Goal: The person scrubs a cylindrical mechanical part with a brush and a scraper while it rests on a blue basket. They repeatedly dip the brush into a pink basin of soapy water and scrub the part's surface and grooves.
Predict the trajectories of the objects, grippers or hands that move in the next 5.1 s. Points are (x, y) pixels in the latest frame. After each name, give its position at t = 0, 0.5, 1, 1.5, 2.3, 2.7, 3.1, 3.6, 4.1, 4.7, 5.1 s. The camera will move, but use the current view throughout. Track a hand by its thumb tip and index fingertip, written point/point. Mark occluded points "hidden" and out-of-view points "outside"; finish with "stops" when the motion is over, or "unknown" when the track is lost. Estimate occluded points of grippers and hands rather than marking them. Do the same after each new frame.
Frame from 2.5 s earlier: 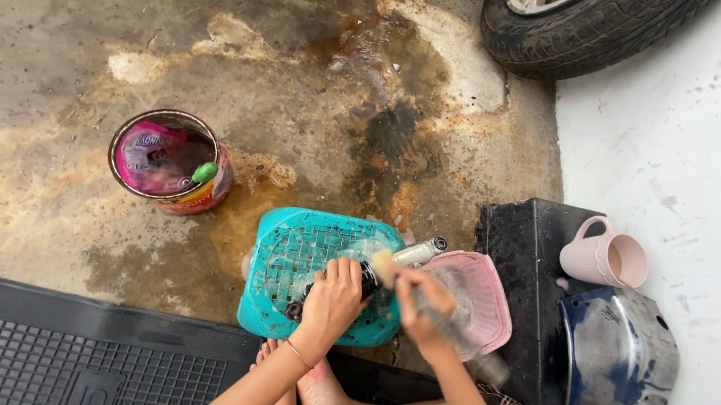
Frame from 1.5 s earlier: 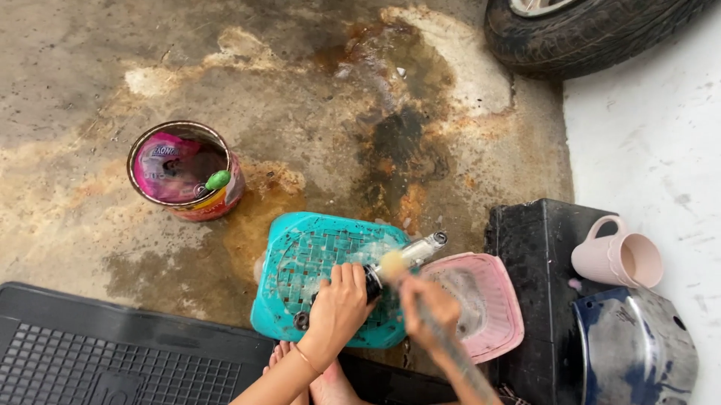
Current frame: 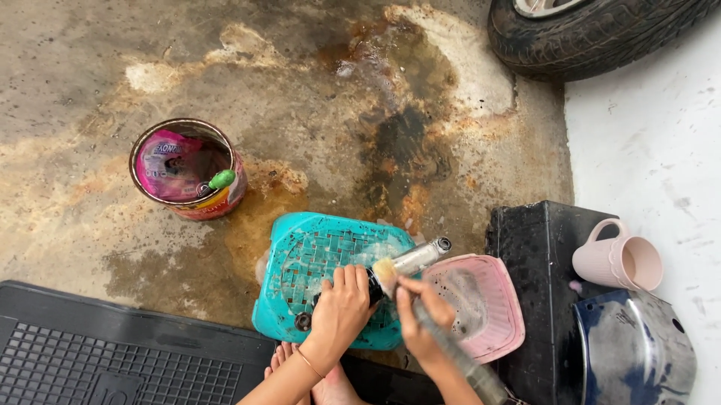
black and silver shock absorber: (374, 282) (372, 282) (372, 284) (369, 281) (347, 261) (349, 271) stops
paintbrush with gray handle: (434, 330) (471, 298) (431, 336) (453, 322) (392, 320) (449, 310) (443, 321) (436, 325) (408, 330) (415, 319) (413, 323)
left hand: (378, 302)/(354, 273) (378, 300)/(353, 272) (377, 306)/(356, 270) (377, 304)/(354, 272) (352, 275)/(340, 242) (352, 294)/(345, 266) (348, 286)/(350, 278) (347, 286)/(349, 276) (348, 288)/(351, 282) stops
right hand: (415, 278)/(407, 281) (443, 267)/(441, 263) (410, 287)/(408, 285) (433, 280)/(433, 276) (381, 280)/(381, 272) (421, 275)/(422, 268) (422, 289)/(422, 280) (409, 290)/(409, 279) (392, 290)/(391, 279) (394, 280)/(394, 267) (387, 287)/(386, 273)

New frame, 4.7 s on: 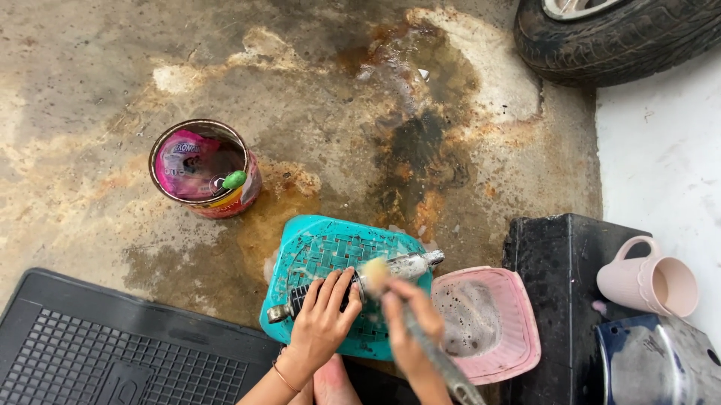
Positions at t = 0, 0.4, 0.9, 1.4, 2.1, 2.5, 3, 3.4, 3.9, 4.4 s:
paintbrush with gray handle: (419, 333) (416, 337) (457, 324) (423, 340) (459, 331) (448, 339) (457, 333) (446, 341) (454, 334) (408, 342)
right hand: (399, 292)/(400, 278) (391, 298)/(391, 283) (426, 283)/(427, 273) (398, 299)/(402, 285) (420, 292)/(422, 279) (424, 300)/(429, 286) (420, 297)/(422, 283) (420, 298)/(423, 284) (416, 297)/(417, 283) (391, 307)/(390, 288)

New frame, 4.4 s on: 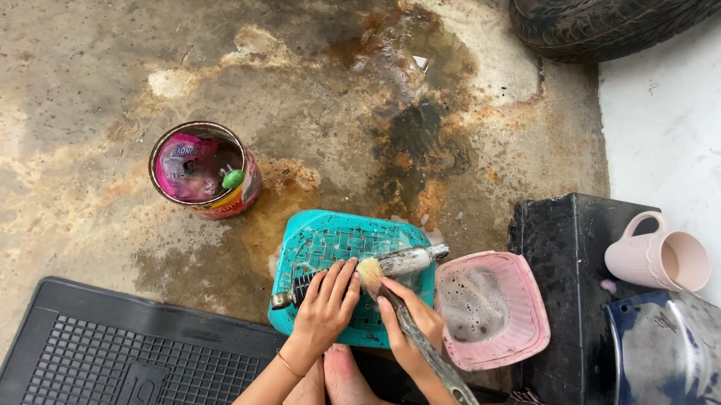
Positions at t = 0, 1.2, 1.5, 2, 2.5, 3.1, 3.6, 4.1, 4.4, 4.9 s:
paintbrush with gray handle: (411, 328) (426, 329) (442, 328) (421, 338) (535, 311) (491, 307) (533, 316) (445, 315) (442, 318) (473, 317)
right hand: (392, 295)/(391, 276) (407, 287)/(412, 269) (425, 286)/(430, 271) (399, 295)/(401, 281) (514, 291)/(521, 289) (460, 291)/(460, 279) (506, 297)/(502, 283) (419, 293)/(418, 280) (409, 296)/(416, 275) (437, 289)/(443, 271)

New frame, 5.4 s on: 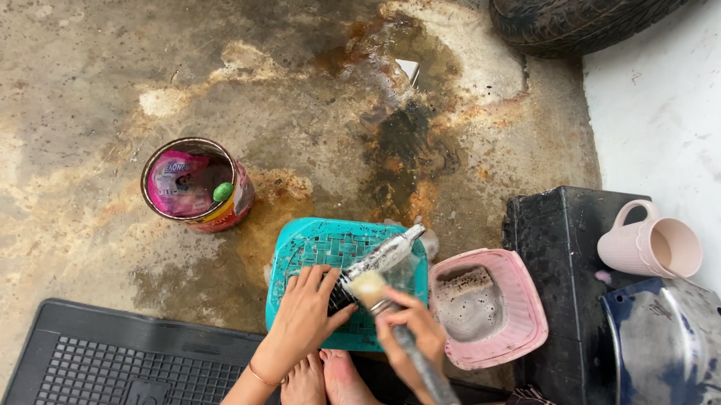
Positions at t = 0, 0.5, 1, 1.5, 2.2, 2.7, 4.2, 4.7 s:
paintbrush with gray handle: (406, 341) (457, 318) (425, 335) (426, 329) (426, 327) (445, 316) (447, 306) (421, 321)
left hand: (354, 307)/(339, 274) (358, 309)/(342, 274) (356, 308)/(348, 268) (359, 309)/(348, 272) (359, 310)/(359, 280) (347, 306)/(346, 275) (352, 309)/(341, 261) (356, 311)/(349, 284)
right hand: (388, 311)/(390, 317) (425, 286)/(424, 286) (399, 304)/(399, 307) (402, 295)/(402, 302) (398, 296)/(400, 300) (413, 280)/(415, 282) (409, 277)/(405, 281) (397, 283)/(401, 286)

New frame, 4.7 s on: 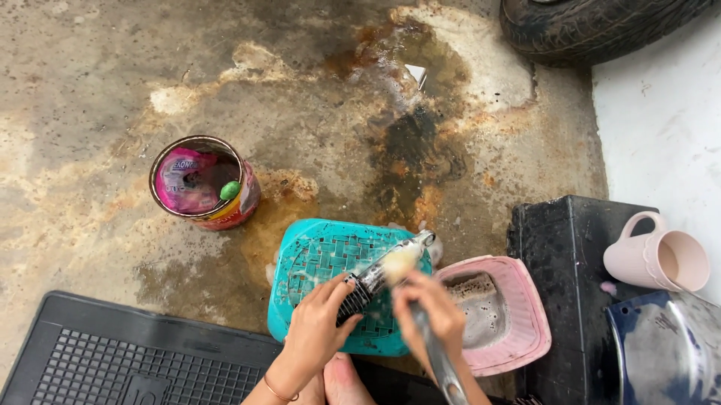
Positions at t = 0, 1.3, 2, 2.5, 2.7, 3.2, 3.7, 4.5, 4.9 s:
paintbrush with gray handle: (425, 327) (477, 292) (462, 317) (425, 325) (429, 316) (438, 299) (503, 297) (414, 339) (467, 316)
left hand: (358, 315)/(353, 287) (348, 302)/(359, 291) (350, 306)/(361, 295) (351, 306)/(360, 297) (357, 305)/(361, 300) (354, 305)/(360, 296) (347, 307)/(360, 294) (353, 306)/(352, 277) (351, 302)/(353, 277)
right hand: (402, 289)/(405, 291) (443, 257)/(444, 262) (425, 275)/(426, 279) (390, 291)/(396, 294) (395, 276)/(399, 282) (405, 268)/(407, 271) (476, 273)/(474, 274) (390, 321)/(396, 310) (426, 273)/(435, 265)

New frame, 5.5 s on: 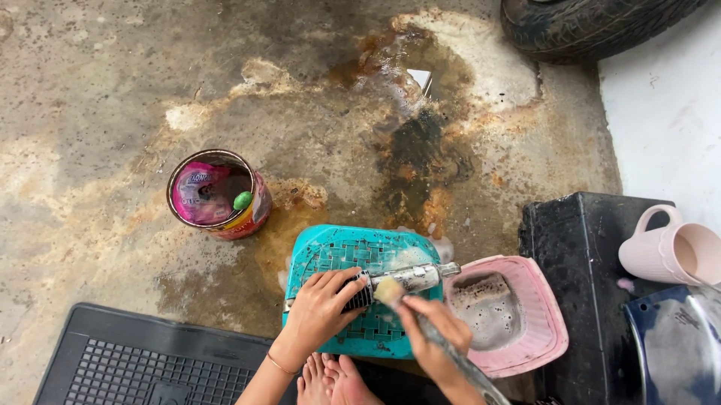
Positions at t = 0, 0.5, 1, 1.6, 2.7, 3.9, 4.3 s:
paintbrush with gray handle: (437, 337) (468, 319) (518, 308) (510, 314) (511, 311) (497, 302) (499, 284)
left hand: (363, 308)/(364, 282) (364, 308)/(364, 282) (366, 310)/(359, 274) (365, 302)/(362, 266) stops
right hand: (405, 308)/(410, 298) (426, 292)/(429, 284) (483, 275)/(490, 267) (477, 274)/(479, 274) (472, 266)/(470, 268) (471, 271)/(474, 265) (473, 258)/(471, 255)

